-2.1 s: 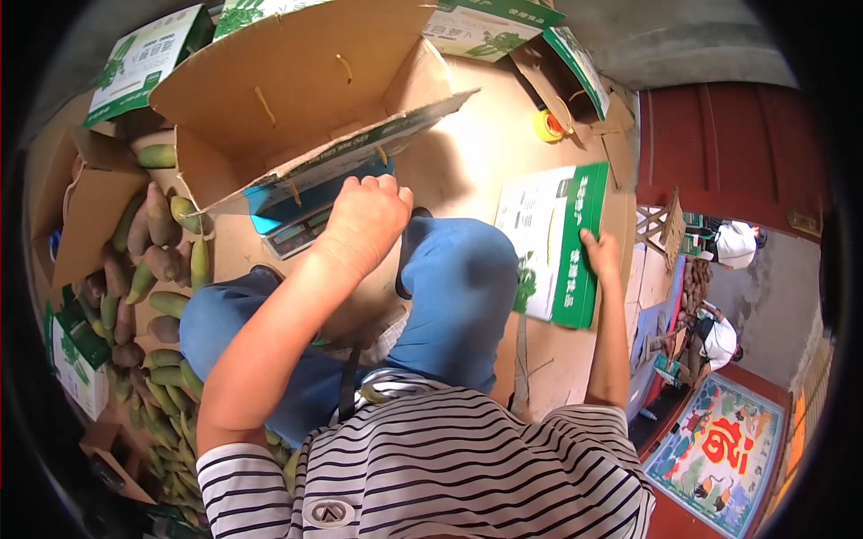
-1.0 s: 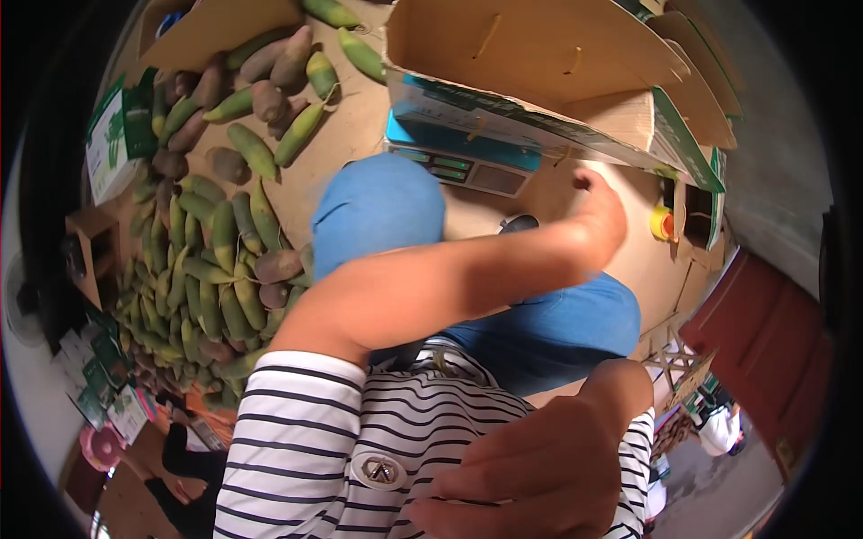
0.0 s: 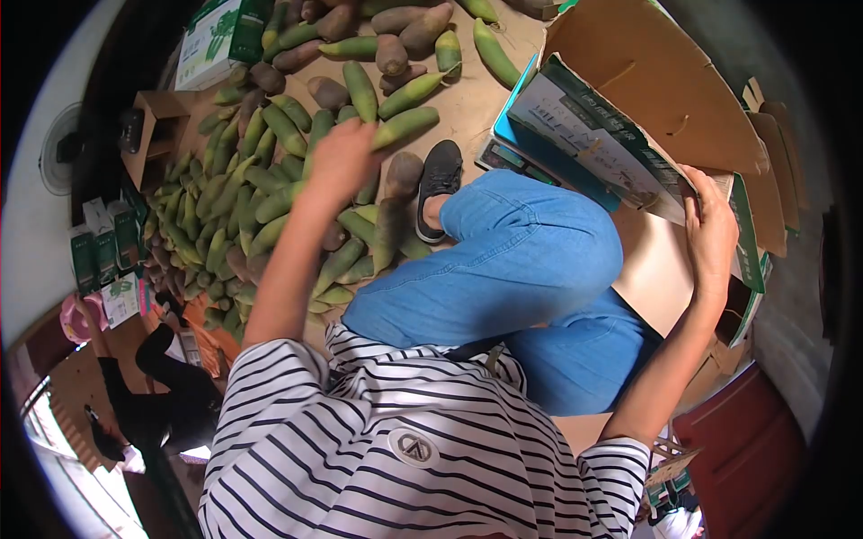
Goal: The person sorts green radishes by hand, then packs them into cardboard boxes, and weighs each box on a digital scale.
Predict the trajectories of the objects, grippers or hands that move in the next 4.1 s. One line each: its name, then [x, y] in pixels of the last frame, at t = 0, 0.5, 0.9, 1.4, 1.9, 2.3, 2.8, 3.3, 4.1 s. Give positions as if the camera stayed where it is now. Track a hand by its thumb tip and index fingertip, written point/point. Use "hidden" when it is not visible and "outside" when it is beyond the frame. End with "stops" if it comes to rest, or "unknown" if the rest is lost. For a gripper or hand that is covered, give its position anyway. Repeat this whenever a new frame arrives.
green and white cardboard box: [634, 121] [635, 116] [637, 110] [636, 115] [654, 120] [637, 108] [633, 106] stops
green and white cardboard box: hidden hidden hidden [648, 422] [648, 422] [604, 421] [685, 347] [722, 267] [722, 260]
green radish: hidden hidden [333, 213] [574, 19] hidden hidden hidden [575, 102] [575, 102]
left hand: [374, 164]/[366, 141] [317, 234]/[300, 218] [335, 215]/[333, 231] [622, 93]/[608, 37] [660, 176]/[668, 157] [660, 168]/[665, 163] [660, 167]/[659, 165] [656, 167]/[657, 163] [652, 175]/[648, 166]
right hand: [690, 194]/[686, 167] [691, 191]/[688, 169] [692, 190]/[689, 171] [683, 191]/[679, 174] [676, 189]/[671, 180] [630, 413]/[630, 429] [685, 386]/[693, 381] [693, 305]/[710, 292] [692, 296]/[700, 283]

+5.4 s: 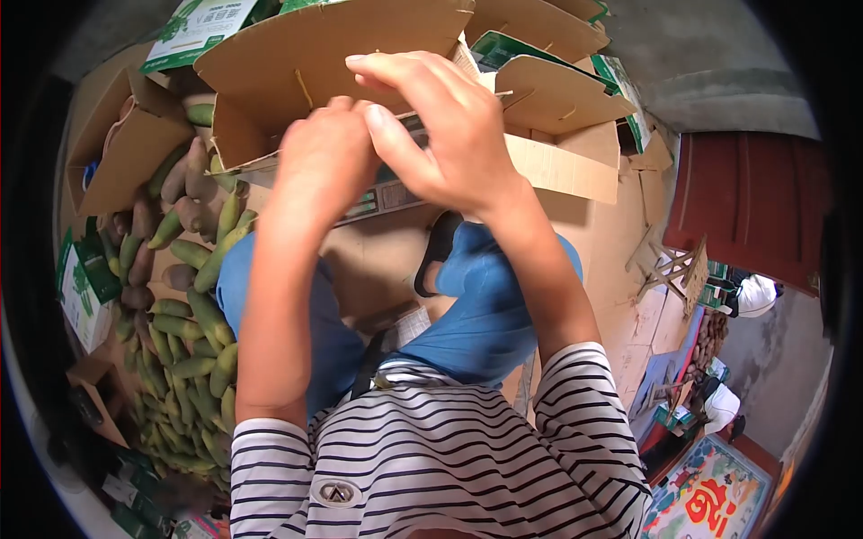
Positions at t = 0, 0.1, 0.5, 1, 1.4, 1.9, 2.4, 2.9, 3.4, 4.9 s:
green and white cardboard box: [337, 88] [344, 85] [312, 127] [303, 128] [312, 124] [314, 132] [316, 136] [311, 135] [327, 133] [327, 130]
green radish: hidden hidden hidden [216, 376] [206, 358] hidden hidden hidden hidden hidden
green radish: hidden hidden [285, 338] [285, 338] [285, 338] [285, 338] [285, 338] [287, 337] [127, 263] hidden
purple radish: hidden hidden [215, 404] [215, 404] [215, 404] [215, 404] [215, 404] [215, 404] hidden [202, 325]
left hand: [366, 139]/[359, 122] [320, 130]/[308, 109] [239, 327]/[228, 323] [238, 344]/[234, 338] [185, 348]/[186, 346] [123, 160]/[134, 134] [241, 331]/[238, 330] [298, 327]/[276, 325] [115, 278]/[97, 280] [223, 328]/[178, 322]
right hand: [367, 136]/[359, 85] [363, 145]/[360, 102] [382, 131]/[364, 121] [379, 127]/[349, 112] [378, 128]/[374, 124] [379, 128]/[370, 122] [387, 127]/[363, 121] [381, 128]/[358, 120] [385, 128]/[372, 121] [385, 125]/[375, 119]

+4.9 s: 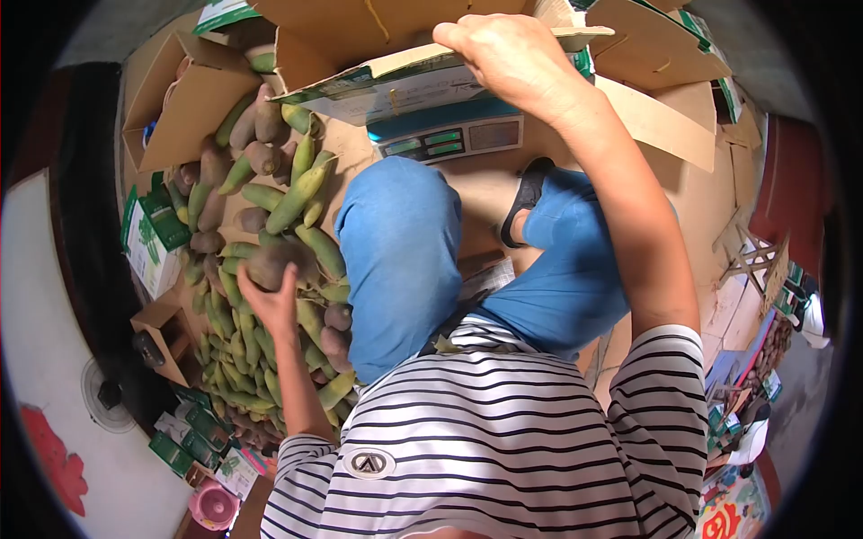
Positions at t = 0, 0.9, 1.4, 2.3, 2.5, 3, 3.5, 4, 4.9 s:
green and white cardboard box: [405, 51] [385, 62] [376, 53] [405, 41] [393, 37] [388, 62] [383, 56] [391, 39] [371, 63]
purple radish: [270, 265] [339, 68] [339, 68] hidden hidden hidden hidden hidden hidden
purple radish: [347, 231] [347, 231] [349, 223] outside [417, 38] stops
purple radish: [336, 348] [336, 348] [336, 348] [336, 348] [336, 348] [336, 348] [330, 341] [222, 212] hidden
left hand: [290, 268]/[242, 262] [298, 229]/[286, 225] [364, 237]/[332, 229] [348, 3]/outside [329, 23]/outside [303, 302]/[291, 297] [334, 331]/[325, 336] [236, 234]/[199, 230] [314, 363]/[289, 359]
right hand: [472, 47]/[459, 40] [468, 54]/[452, 46] [467, 57]/[441, 44] [467, 56]/[457, 52] [466, 53]/[454, 50] [469, 60]/[443, 49] [467, 57]/[439, 40] [464, 58]/[456, 51] [471, 63]/[443, 51]

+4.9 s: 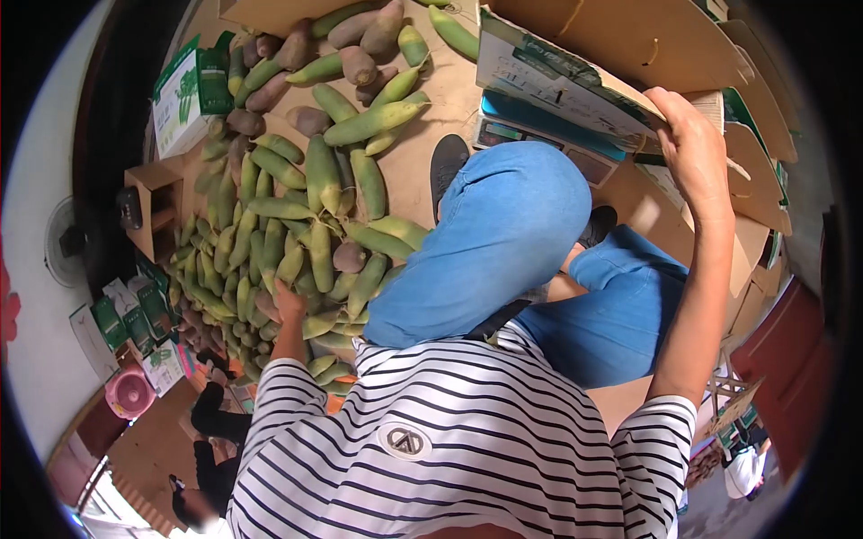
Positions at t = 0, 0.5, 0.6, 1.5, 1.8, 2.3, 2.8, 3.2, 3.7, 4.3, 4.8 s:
green and white cardboard box: [593, 61] [603, 60] [611, 62] [640, 81] [641, 81] [649, 88] [649, 88] [649, 88] [661, 52] [654, 49] [640, 46]
green and white cardboard box: [748, 202] [748, 202] [748, 202] [748, 202] [748, 202] [748, 202] [748, 202] [748, 202] [737, 202] [732, 190] [747, 193]
green radish: hidden [295, 254] [296, 250] [605, 48] [597, 55] stops
left hand: [304, 292]/[280, 278] [304, 276]/[287, 259] [312, 273]/[297, 252] [566, 55]/outside [569, 198]/[568, 153] [554, 187]/[541, 144] [552, 187]/[539, 145] [697, 216]/[731, 168] [644, 106]/[645, 92] [651, 110]/[652, 94] [651, 102]/[645, 97]
right hand: [662, 122]/[651, 99] [660, 121]/[655, 96] [659, 118]/[658, 101] [652, 115]/[654, 110] [650, 111]/[655, 105] [696, 111]/[706, 99] [669, 111]/[679, 95] [760, 120]/[776, 102] [728, 252]/[718, 253] [719, 198]/[706, 205] [745, 209]/[719, 209]

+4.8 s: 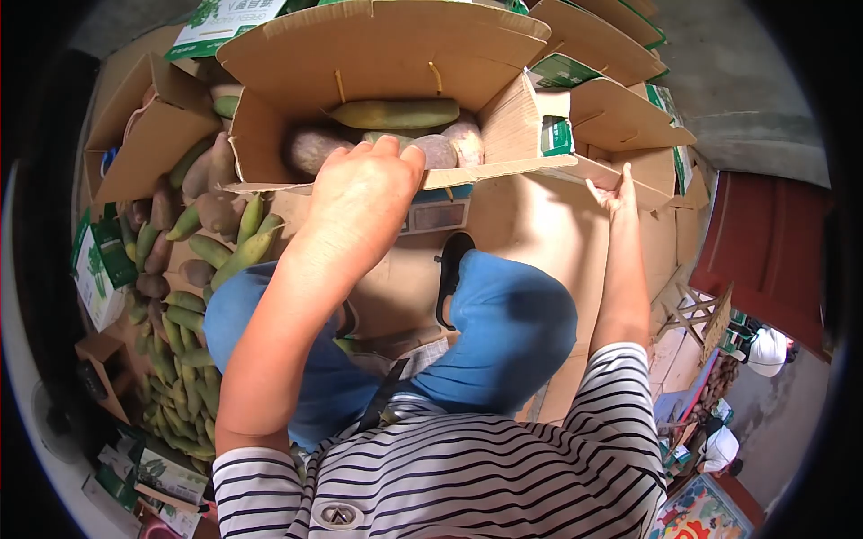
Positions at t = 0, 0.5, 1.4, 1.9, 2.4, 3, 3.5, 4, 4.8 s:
green and white cardboard box: [384, 108] [378, 110] [593, 339] [572, 422] [558, 418] stops
green and white cardboard box: [620, 146] [611, 175] [611, 175] [611, 175] [611, 175] [603, 171] [629, 148] [375, 103] [371, 118]
green radish: [394, 115] [394, 115] [571, 321] hidden hidden hidden hidden hidden hidden
left hand: [404, 175]/[396, 174] [399, 183]/[398, 178] [559, 412]/[561, 407] [595, 345]/[603, 338] [505, 221]/[502, 202] [478, 202]/[473, 187] [385, 98]/[366, 70] [436, 176]/[391, 139] [435, 205]/[431, 166]
right hand: [625, 162]/[598, 177] [537, 46]/[538, 36] [634, 393]/[638, 389] [570, 470]/[565, 475] [653, 335]/[647, 333] [643, 207]/[640, 202] [685, 218]/[676, 185] [386, 191]/[369, 205] [420, 182]/[417, 157]

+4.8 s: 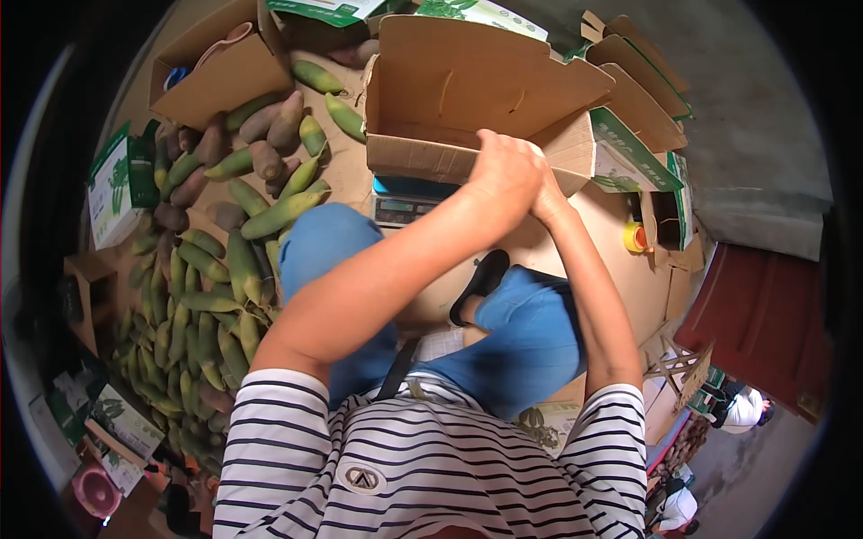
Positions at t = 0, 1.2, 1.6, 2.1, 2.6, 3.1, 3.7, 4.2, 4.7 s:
green and white cardboard box: [479, 110] [481, 143] [479, 137] [479, 142] [463, 146] [455, 141] [461, 135] [489, 116] [493, 118]
green radish: [243, 267] [256, 254] [321, 122] [459, 144] [459, 144] [459, 144] [459, 144] hidden hidden
green radish: hidden hidden hidden hidden [264, 268] [263, 260] [281, 252] [495, 113] [472, 121]
left hand: [515, 186]/[519, 157] [253, 256]/[265, 263] [302, 194]/[292, 170] [416, 121]/[415, 100] [304, 317]/[301, 303] [286, 304]/[283, 296] [286, 279]/[267, 262] [465, 119]/[484, 78] [558, 160]/[526, 155]
right hand: [497, 172]/[500, 152] [505, 211]/[494, 163] [489, 203]/[492, 162] [501, 185]/[491, 162] [505, 182]/[485, 153] [506, 179]/[481, 149] [505, 182]/[488, 151] [494, 177]/[496, 170] [515, 208]/[525, 192]

